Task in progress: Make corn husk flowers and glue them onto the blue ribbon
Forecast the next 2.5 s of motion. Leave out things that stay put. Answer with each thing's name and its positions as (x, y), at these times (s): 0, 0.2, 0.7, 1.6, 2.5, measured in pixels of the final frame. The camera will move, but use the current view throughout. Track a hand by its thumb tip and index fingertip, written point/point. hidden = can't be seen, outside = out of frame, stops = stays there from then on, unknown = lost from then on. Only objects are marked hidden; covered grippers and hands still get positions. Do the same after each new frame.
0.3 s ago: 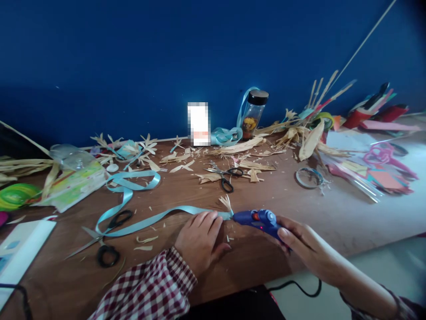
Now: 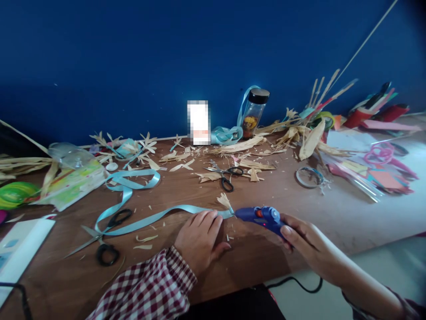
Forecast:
blue hot glue gun: (264, 217) (265, 217) (267, 217) (255, 215) (253, 215)
right hand: (279, 228)/(270, 228) (280, 229)/(269, 229) (282, 229)/(271, 225) (270, 226)/(265, 227) (267, 224)/(259, 227)

